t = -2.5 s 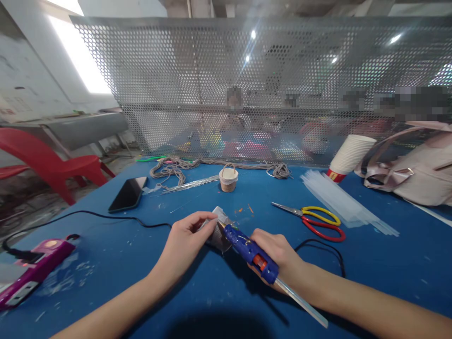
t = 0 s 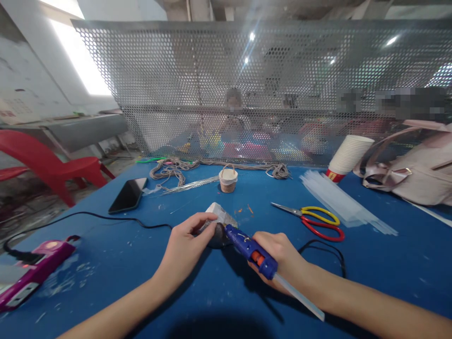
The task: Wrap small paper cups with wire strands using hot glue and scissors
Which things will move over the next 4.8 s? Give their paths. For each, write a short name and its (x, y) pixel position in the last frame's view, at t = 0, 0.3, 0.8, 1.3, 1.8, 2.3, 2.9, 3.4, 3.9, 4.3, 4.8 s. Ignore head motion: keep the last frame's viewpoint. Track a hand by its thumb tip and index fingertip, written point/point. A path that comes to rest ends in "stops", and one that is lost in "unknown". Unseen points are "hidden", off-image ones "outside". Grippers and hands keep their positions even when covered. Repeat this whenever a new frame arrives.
blue hot glue gun: (250, 250) (251, 249) (262, 238) (240, 223) (239, 229) (240, 230) (240, 228) (248, 218) (247, 221) (251, 230) (236, 252)
small wrapped paper cup without handle: (220, 224) (219, 224) (221, 227) (222, 226) (219, 230) (219, 226) (218, 221) (218, 216) (218, 216) (221, 221) (224, 216)
left hand: (215, 224)/(218, 222) (214, 222)/(216, 221) (214, 222)/(212, 225) (220, 227)/(220, 230) (224, 233)/(225, 231) (221, 230)/(221, 233) (222, 233)/(223, 238) (219, 236)/(221, 240) (218, 232)/(219, 238) (216, 227)/(215, 231) (216, 229)/(215, 230)
right hand: (254, 257)/(258, 261) (255, 257)/(260, 259) (251, 243)/(257, 246) (232, 234)/(236, 231) (234, 238)/(236, 235) (231, 242)/(233, 234) (232, 238)/(234, 233) (233, 231)/(242, 229) (233, 232)/(239, 229) (239, 239)/(238, 230) (231, 259)/(226, 242)

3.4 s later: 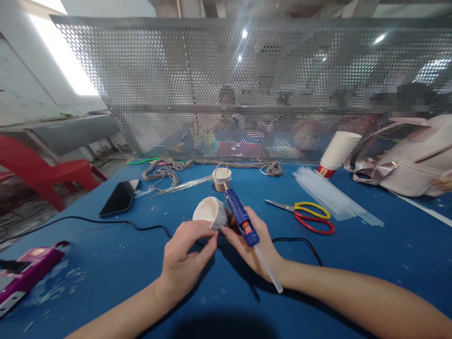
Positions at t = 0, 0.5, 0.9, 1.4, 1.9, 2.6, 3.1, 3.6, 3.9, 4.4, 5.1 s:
blue hot glue gun: (241, 217) (239, 219) (243, 228) (229, 250) (225, 246) (251, 209) (257, 226) (254, 250) (264, 253) (272, 254) (299, 251)
left hand: (212, 235)/(214, 239) (211, 232)/(212, 237) (209, 226)/(208, 231) (209, 228)/(207, 229) (207, 225)/(205, 223) (202, 221)/(200, 220) (201, 219)/(196, 221) (196, 212)/(190, 214) (196, 212)/(190, 212) (200, 214)/(197, 216) (190, 212)/(201, 221)
right hand: (226, 229)/(234, 227) (226, 230)/(232, 227) (232, 237)/(230, 229) (224, 257)/(218, 241) (223, 260)/(219, 239) (238, 227)/(234, 229) (247, 235)/(247, 232) (258, 248)/(253, 242) (267, 249)/(263, 251) (277, 250)/(267, 243) (289, 250)/(285, 244)

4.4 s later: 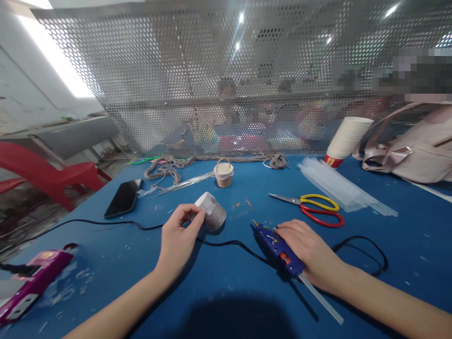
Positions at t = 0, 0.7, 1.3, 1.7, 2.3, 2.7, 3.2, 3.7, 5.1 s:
blue hot glue gun: (279, 250) (308, 247) (255, 220) (241, 247) (250, 241) (257, 226) (268, 217) (251, 212) (259, 215)
small wrapped paper cup without handle: (211, 212) (216, 216) (228, 229) (225, 217) (225, 230) (228, 228) (225, 225) (222, 219) (221, 215)
left hand: (203, 213)/(200, 214) (192, 211)/(204, 220) (200, 216)/(219, 220) (197, 217)/(219, 224) (199, 220)/(217, 218) (214, 225)/(217, 221) (214, 226)/(215, 223) (218, 232)/(214, 225) (220, 231)/(219, 227)
right hand: (284, 246)/(273, 238) (296, 246)/(292, 240) (245, 227)/(245, 226) (235, 244)/(226, 238) (242, 244)/(236, 236) (248, 236)/(241, 229) (246, 224)/(251, 223) (233, 227)/(241, 219) (243, 228)/(249, 223)

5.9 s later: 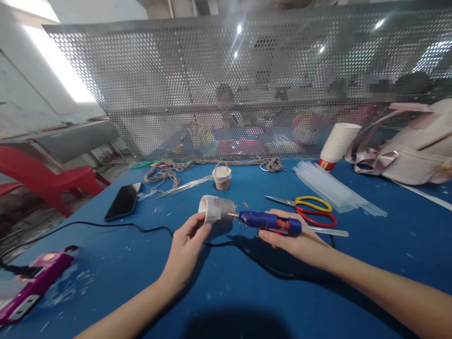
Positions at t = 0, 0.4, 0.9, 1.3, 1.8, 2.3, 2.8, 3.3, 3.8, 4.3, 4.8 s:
blue hot glue gun: (268, 222) (265, 218) (278, 218) (279, 219) (282, 230) (291, 226) (291, 228) (292, 224) (290, 225) stops
small wrapped paper cup without handle: (217, 210) (218, 211) (228, 208) (227, 210) (227, 210) (227, 210) (229, 211) (231, 207) stops
left hand: (210, 223)/(214, 217) (210, 218)/(218, 206) (228, 205)/(232, 198) (211, 189)/(213, 194) (200, 205)/(194, 216) (189, 204)/(200, 206) (213, 210)/(225, 213) (222, 199)/(228, 196) (199, 203)/(201, 207) (214, 228)/(207, 241) (201, 200)/(211, 188)
right hand: (259, 235)/(265, 235) (257, 229)/(263, 232) (268, 226)/(272, 229) (270, 228)/(273, 232) (272, 237)/(279, 240) (277, 231)/(286, 237) (277, 237)/(280, 235) (281, 235)/(278, 229) (281, 236)/(278, 232) stops

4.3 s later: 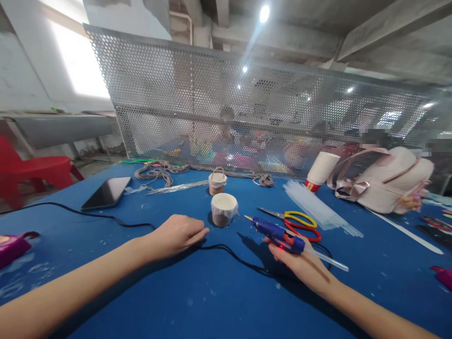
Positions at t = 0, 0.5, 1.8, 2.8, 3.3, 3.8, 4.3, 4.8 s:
blue hot glue gun: (278, 234) (278, 233) (274, 253) (275, 257) (273, 261) (271, 263) (261, 268) (259, 268)
small wrapped paper cup without handle: (224, 210) (224, 210) (228, 226) (231, 229) (230, 231) (225, 235) (228, 234) (230, 233)
left hand: (204, 230)/(194, 243) (197, 199)/(207, 190) (215, 226)/(225, 219) (215, 240)/(232, 239) (219, 241)/(226, 245) (215, 231)/(213, 229) (216, 230)/(214, 231) (218, 231)/(218, 231)
right hand: (269, 244)/(266, 243) (270, 243)/(268, 242) (273, 264)/(272, 256) (273, 267)/(271, 258) (272, 273)/(269, 262) (271, 277)/(269, 266) (263, 278)/(258, 267) (264, 275)/(257, 271)

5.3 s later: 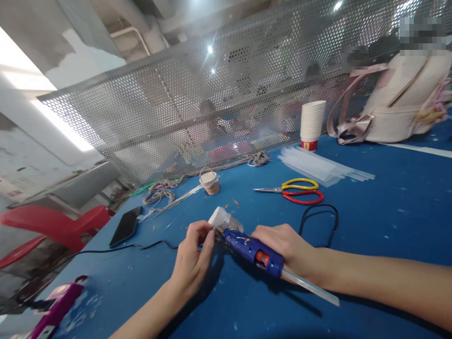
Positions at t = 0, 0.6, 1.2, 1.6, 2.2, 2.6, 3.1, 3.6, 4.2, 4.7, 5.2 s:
blue hot glue gun: (253, 251) (251, 255) (251, 256) (253, 257) (256, 244) (264, 244) (257, 243) (274, 239) (234, 210) stops
small wrapped paper cup without handle: (225, 226) (223, 221) (223, 221) (222, 221) (220, 221) (220, 221) (221, 221) (219, 221) (214, 219) stops
left hand: (210, 233)/(211, 230) (212, 237)/(212, 229) (213, 238)/(213, 229) (214, 237)/(213, 228) (212, 237)/(211, 228) (211, 236)/(210, 222) (214, 239)/(212, 224) (208, 230)/(212, 227) (213, 234)/(216, 242) (215, 238)/(220, 245) (214, 239)/(217, 249)
right hand: (255, 257)/(256, 256) (255, 259)/(257, 260) (255, 260)/(260, 262) (256, 260)/(262, 262) (260, 251)/(260, 251) (263, 254)/(263, 250) (259, 249)/(260, 249) (266, 248)/(271, 249) (222, 234)/(230, 219) (221, 237)/(234, 220) (226, 236)/(231, 220)

